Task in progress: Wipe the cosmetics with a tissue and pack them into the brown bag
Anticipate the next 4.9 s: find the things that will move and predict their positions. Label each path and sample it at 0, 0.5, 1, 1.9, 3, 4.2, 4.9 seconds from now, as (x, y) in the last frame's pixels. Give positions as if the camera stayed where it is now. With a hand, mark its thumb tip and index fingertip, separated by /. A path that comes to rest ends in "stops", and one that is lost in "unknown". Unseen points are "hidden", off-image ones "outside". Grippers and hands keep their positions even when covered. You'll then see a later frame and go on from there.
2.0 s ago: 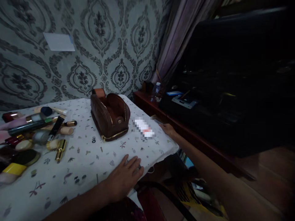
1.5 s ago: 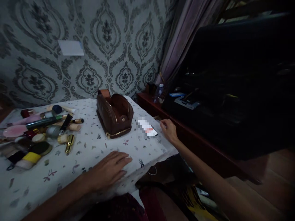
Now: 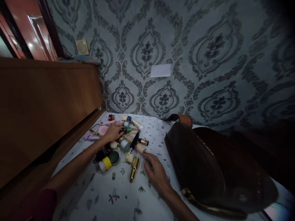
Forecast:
left hand: (123, 131)/(123, 128) (141, 129)/(140, 125) (121, 122)/(121, 123) (104, 123)/(105, 123) (105, 127)/(109, 125) (123, 155)/(121, 155) (141, 179)/(142, 179)
right hand: (145, 162)/(141, 155) (146, 162)/(141, 155) (146, 162)/(142, 156) (146, 162)/(142, 157) (145, 162)/(141, 159) (145, 162)/(141, 159) (138, 177)/(132, 168)

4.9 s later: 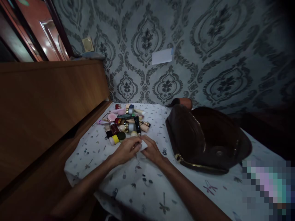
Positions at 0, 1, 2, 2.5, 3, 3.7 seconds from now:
red jar with gold lid: (118, 106) (118, 106) (118, 106) (120, 107) (123, 109) (164, 143)
white tissue: (143, 145) (149, 138) (150, 139) (152, 139) (154, 141) (159, 165)
left hand: (141, 143)/(142, 144) (118, 118)/(116, 114) (118, 109)/(117, 108) unknown
right hand: (140, 145)/(135, 139) (148, 136)/(146, 133) (153, 138)/(150, 129) (154, 139)/(150, 130) (155, 138)/(149, 132) (159, 142)/(161, 140)

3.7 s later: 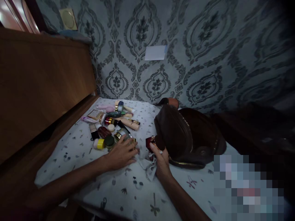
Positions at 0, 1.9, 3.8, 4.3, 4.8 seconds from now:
slim green tube: (116, 114) hidden (108, 106) stops

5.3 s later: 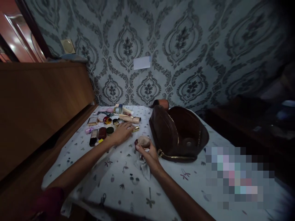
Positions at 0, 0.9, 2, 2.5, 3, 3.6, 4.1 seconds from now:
red jar with gold lid: (142, 144) (144, 143) (143, 142) (134, 149) (136, 147) (137, 151) (135, 149)
white tissue: (144, 165) (145, 165) (122, 144) (131, 142) (127, 149) (135, 144) (127, 147)
left hand: (130, 133)/(135, 128) (140, 123)/(140, 122) (120, 136)/(122, 138) (130, 146)/(136, 141) (129, 142)/(131, 143) (133, 151)/(139, 148) (129, 139)/(126, 146)
right hand: (136, 145)/(140, 139) (138, 145)/(141, 139) (140, 142)/(143, 138) (129, 154)/(132, 146) (130, 152)/(137, 143) (135, 155)/(135, 147) (130, 155)/(134, 143)

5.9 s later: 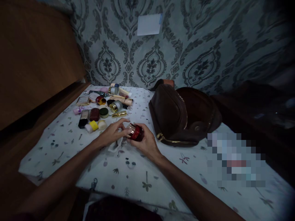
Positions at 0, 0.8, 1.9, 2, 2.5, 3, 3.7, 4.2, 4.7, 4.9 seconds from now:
white tissue: (119, 144) (117, 146) (114, 148) stops
left hand: (131, 129)/(131, 124) (131, 132)/(130, 129) (129, 125)/(126, 135) (128, 125)/(126, 134) (131, 132)/(128, 132) (130, 131)/(129, 129) (131, 131)/(129, 133) (130, 131)/(129, 131) (131, 138)/(133, 123) (131, 132)/(131, 127)

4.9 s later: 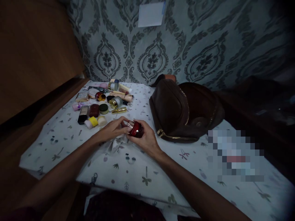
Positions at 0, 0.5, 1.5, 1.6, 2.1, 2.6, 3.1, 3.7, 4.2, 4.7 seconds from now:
red jar with gold lid: (134, 129) (135, 128) (137, 127) (136, 127) (142, 122) (132, 136) (138, 127) (133, 130) (131, 129) (135, 129)
white tissue: (116, 144) (116, 145) (117, 143) (117, 144) (117, 140) (121, 138) (127, 132) (126, 134) (122, 137) (126, 137)
left hand: (131, 128)/(131, 123) (131, 129)/(133, 124) (133, 132)/(135, 121) (133, 130)/(135, 121) (124, 132)/(123, 132) (128, 119)/(124, 124) (133, 127)/(133, 118) (135, 129)/(131, 126) (127, 117)/(124, 126) (129, 120)/(126, 126)
right hand: (127, 135)/(133, 122) (128, 134)/(133, 122) (128, 136)/(131, 122) (129, 135)/(132, 122) (136, 125)/(141, 118) (126, 143)/(127, 130) (132, 135)/(134, 122) (132, 136)/(130, 120) (135, 137)/(125, 124) (126, 135)/(133, 120)

